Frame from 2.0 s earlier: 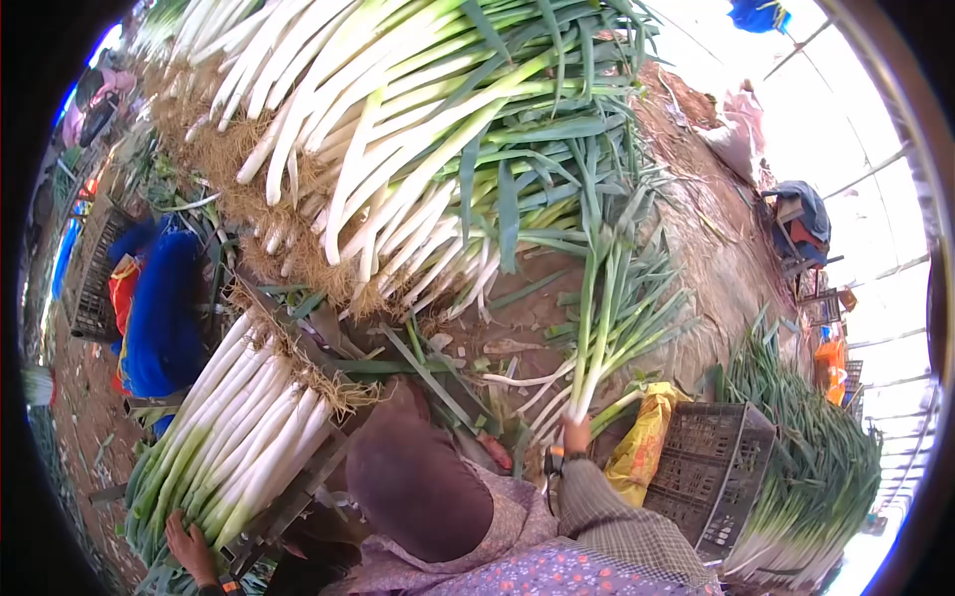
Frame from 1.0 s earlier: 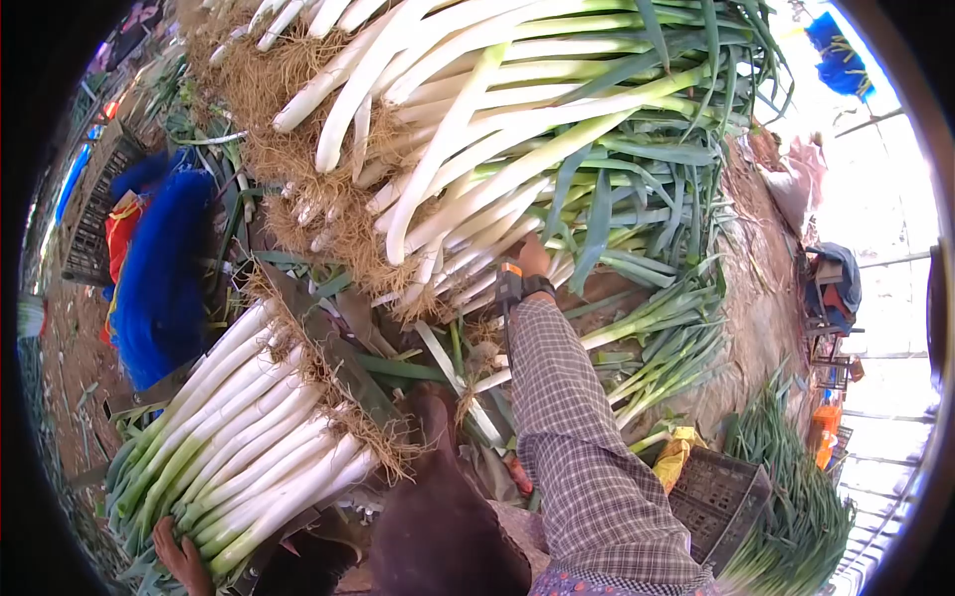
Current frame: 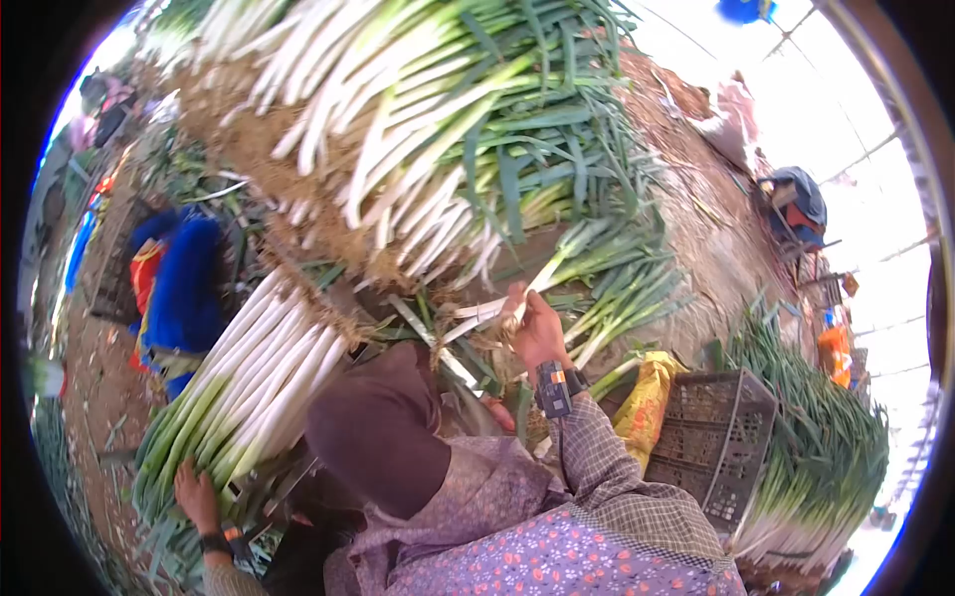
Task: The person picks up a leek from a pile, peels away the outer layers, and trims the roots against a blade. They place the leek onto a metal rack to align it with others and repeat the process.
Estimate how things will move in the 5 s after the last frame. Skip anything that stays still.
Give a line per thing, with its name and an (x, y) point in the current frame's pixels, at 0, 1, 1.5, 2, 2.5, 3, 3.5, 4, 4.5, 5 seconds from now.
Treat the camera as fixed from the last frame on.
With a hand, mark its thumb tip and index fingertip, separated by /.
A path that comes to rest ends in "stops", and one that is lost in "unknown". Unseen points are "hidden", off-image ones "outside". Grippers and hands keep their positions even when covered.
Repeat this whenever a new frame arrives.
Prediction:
long leek with loose outer leaves: (546, 277) (282, 440) (286, 366) outside hidden outside (70, 465) (198, 456) (202, 442) (208, 443)
left hand: (201, 477)/(189, 459) outside/(272, 593) outside unknown
right hand: (528, 289)/(522, 290) (263, 506)/(249, 474) (237, 459)/(233, 468) outside outside outside/(231, 575) (124, 448)/(106, 418) (228, 419)/(219, 412) (224, 394)/(218, 390) (271, 377)/(263, 377)

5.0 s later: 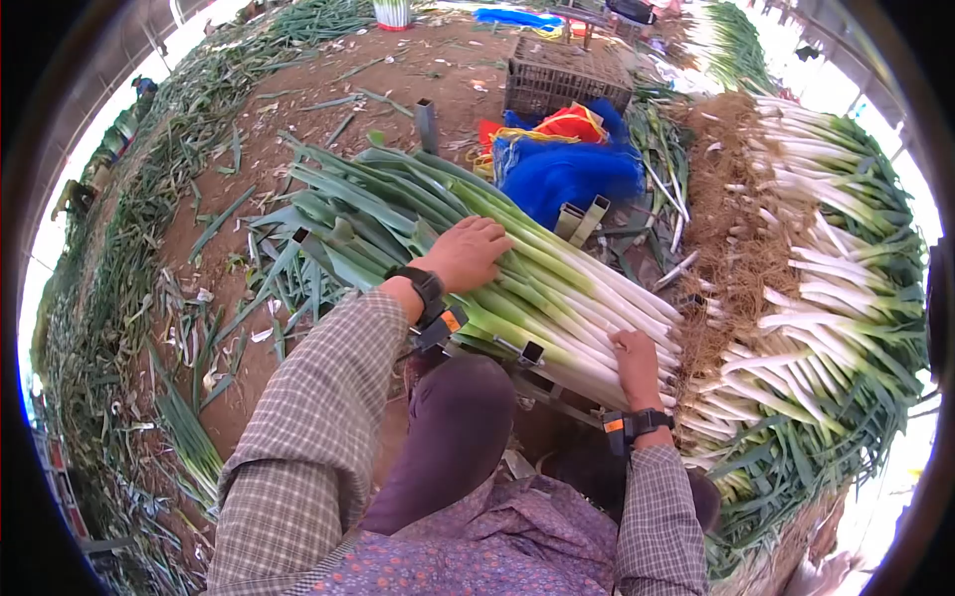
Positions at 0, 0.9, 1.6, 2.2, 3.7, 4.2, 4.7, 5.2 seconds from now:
slender white and green leek: hidden hidden (708, 462) (695, 553) hidden hidden hidden hidden
very thin leek: hidden hidden hidden hidden hidden (716, 458) (672, 525) outside
left hand: (495, 262)/(508, 242) (482, 264)/(497, 246) (472, 261)/(476, 238) (477, 260)/(492, 243) (511, 258)/(517, 248) (495, 251)/(497, 236) (502, 251)/(504, 237) (508, 249)/(510, 237)
right hand: (616, 350)/(612, 340) (710, 498)/(712, 493) (696, 456)/(690, 460) (690, 559)/(688, 546) (705, 478)/(704, 477) (710, 446)/(706, 451) (632, 553)/(627, 551) outside

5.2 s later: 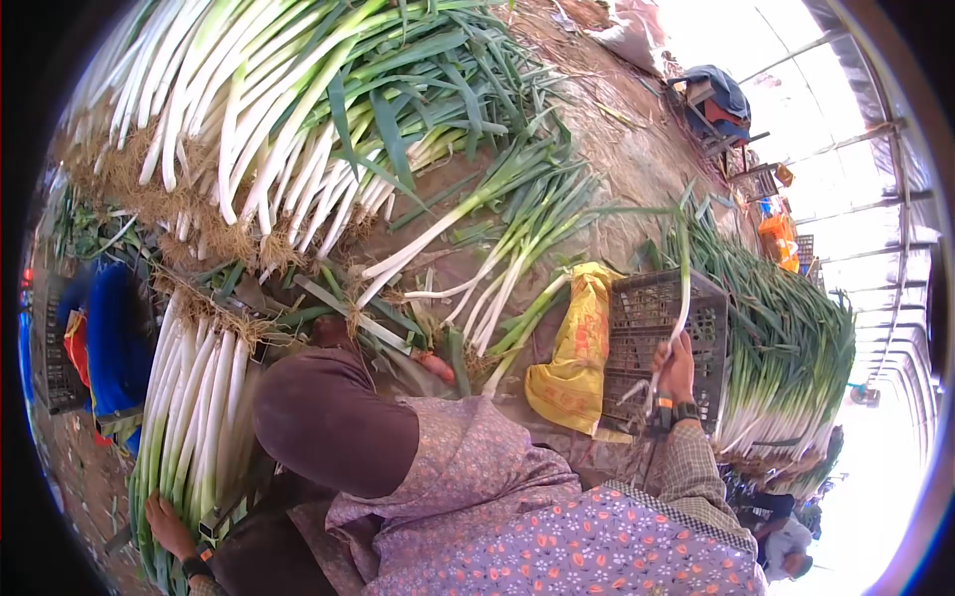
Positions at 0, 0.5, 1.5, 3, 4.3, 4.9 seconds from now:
long leek with roots: hidden hidden (390, 180) (342, 184) (507, 239) hidden
right hand: (676, 338)/(676, 325) (442, 253)/(445, 248) (373, 183)/(379, 195) (318, 200)/(326, 203) (546, 320)/(548, 330) unknown

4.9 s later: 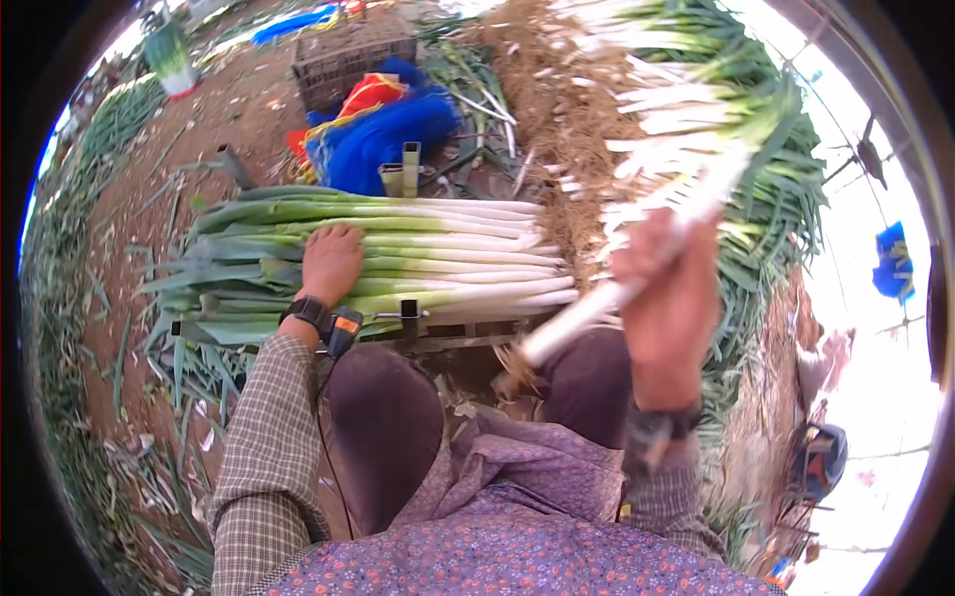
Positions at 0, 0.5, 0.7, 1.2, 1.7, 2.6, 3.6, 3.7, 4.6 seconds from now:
long leek with roots: (716, 186) (419, 229) (417, 231) (429, 241) hidden hidden hidden hidden hidden
thick leek with roots: hidden hidden hidden (666, 305) (625, 340) (695, 421) (348, 278) (368, 280) (409, 303)
left hand: (356, 249)/(358, 237) (358, 247)/(359, 233) (355, 242)/(357, 229) (349, 232)/(349, 220) (339, 229)/(341, 216) (331, 225)/(337, 202) (289, 307)/(297, 286) (313, 295)/(321, 272) (338, 301)/(360, 281)
right hand: (706, 222)/(670, 204) (452, 231)/(439, 223) (488, 238)/(477, 237) (716, 239)/(709, 230) (618, 332)/(611, 337) (711, 431)/(694, 417) (486, 282)/(455, 270) (496, 289)/(466, 275) (697, 292)/(698, 274)

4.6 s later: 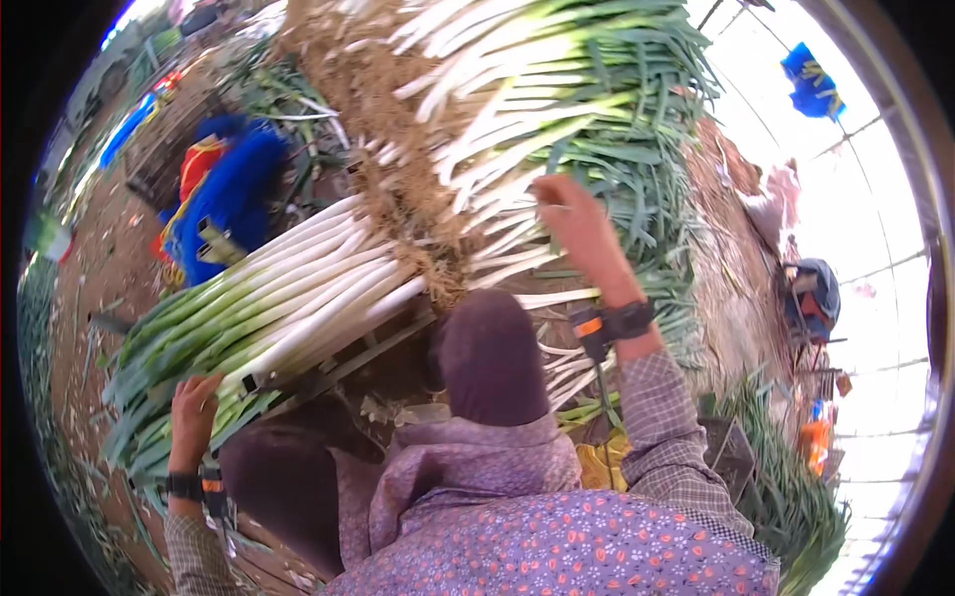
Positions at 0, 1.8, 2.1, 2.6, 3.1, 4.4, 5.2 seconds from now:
long white leek with roots: hidden (588, 341) (605, 223) (198, 102) (200, 301) (218, 276) (226, 271)
left hand: (210, 402)/(216, 376) (218, 406)/(220, 380) (228, 401)/(229, 373) (224, 406)/(223, 375) (223, 404)/(221, 372) (159, 331)/(161, 307) (190, 375)/(190, 350)
right hand: (544, 208)/(538, 185) (554, 355)/(564, 346) (616, 226)/(606, 217) (116, 261)/(125, 164) (202, 292)/(190, 286) (280, 241)/(278, 230) (343, 279)/(328, 270)

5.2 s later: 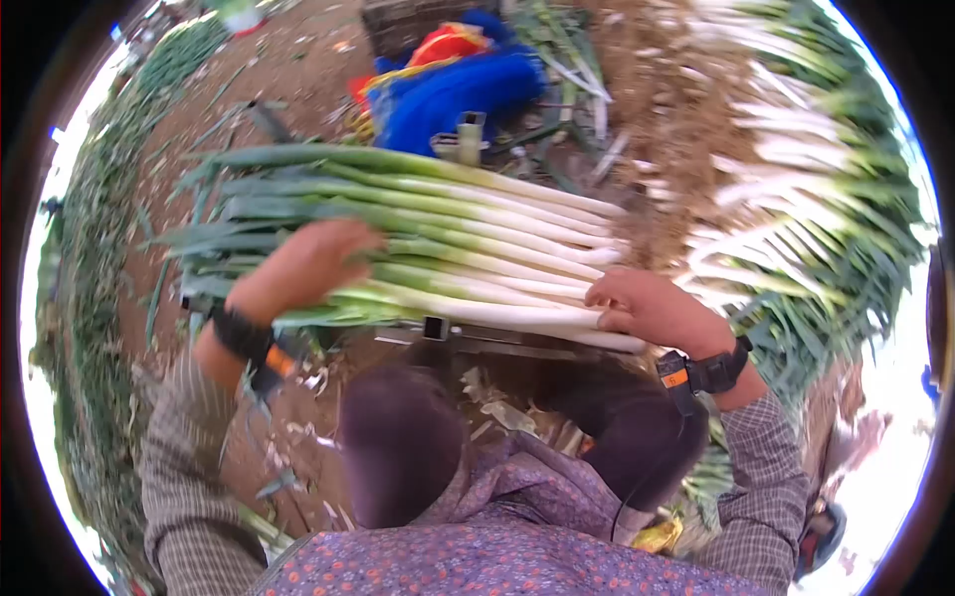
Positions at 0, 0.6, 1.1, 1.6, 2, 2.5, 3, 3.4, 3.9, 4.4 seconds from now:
slim leek with roots: (705, 413) (705, 413) (704, 417) (708, 472) (718, 458) (697, 394) (714, 374) (714, 374) hidden hidden
leek with bushy roots: hidden (687, 357) (687, 357) (687, 357) (687, 357) (687, 357) (682, 357) (696, 398) (726, 403) (780, 322)
left hand: (359, 266)/(377, 240) (378, 301)/(383, 294) (367, 296)/(377, 285) (353, 287)/(366, 279) (363, 295)/(373, 286) (363, 296)/(372, 285) (371, 293)/(382, 279) (382, 294)/(385, 279) (363, 294)/(373, 285) (382, 298)/(378, 292)
right hand: (608, 314)/(598, 292) (689, 407)/(690, 405) (668, 401)/(667, 405) (666, 467)/(671, 474) (676, 447)/(676, 448) (647, 376)/(649, 381) (665, 342)/(667, 350) (688, 387)/(677, 390) (706, 411)/(699, 405) (756, 343)/(750, 319)

